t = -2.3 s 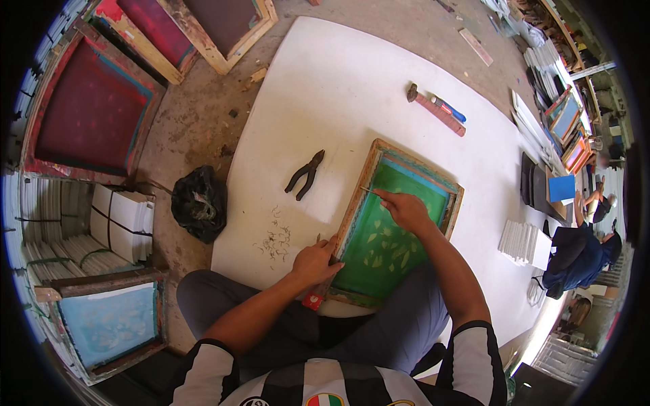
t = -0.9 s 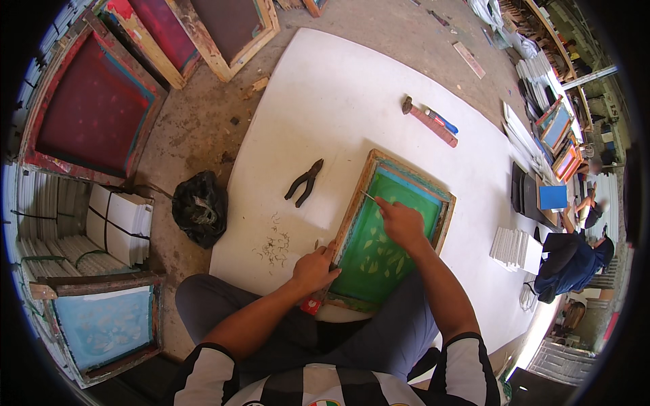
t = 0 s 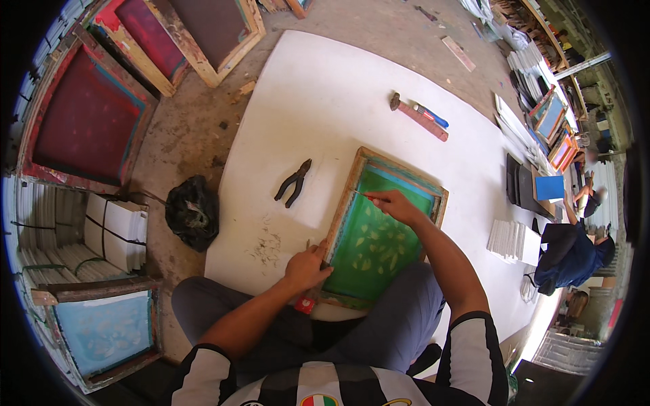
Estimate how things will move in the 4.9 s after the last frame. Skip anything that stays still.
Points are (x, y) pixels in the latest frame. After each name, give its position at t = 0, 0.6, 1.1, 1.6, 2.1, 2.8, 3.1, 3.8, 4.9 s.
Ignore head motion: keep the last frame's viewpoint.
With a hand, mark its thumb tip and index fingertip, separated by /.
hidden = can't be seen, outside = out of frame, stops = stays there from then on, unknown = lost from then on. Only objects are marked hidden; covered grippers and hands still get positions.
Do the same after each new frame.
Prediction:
red-handled screwdriver: (373, 199) (372, 201) (367, 191) (366, 192) (368, 192) (373, 187) stops

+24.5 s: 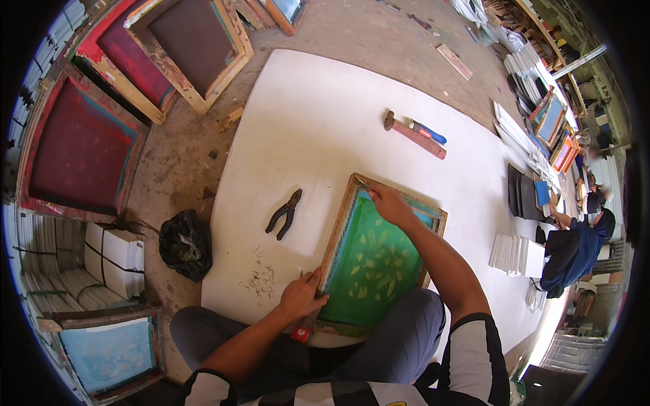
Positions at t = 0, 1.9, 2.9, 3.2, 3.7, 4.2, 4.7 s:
red-handled screwdriver: (370, 190) (356, 222) (378, 245) (373, 251) (376, 251) (373, 207) (368, 200)
left hand: (327, 297)/(317, 267) (330, 289)/(322, 258) (320, 288)/(315, 257) (312, 286)/(302, 258) (310, 288)/(302, 269) (323, 288)/(305, 267) (347, 227)/(332, 211)
right hand: (370, 193)/(372, 186) (350, 215)/(351, 218) (375, 249)/(378, 245) (372, 256)/(372, 249) (375, 258)/(375, 249) (375, 217)/(374, 205) (374, 211)/(370, 197)

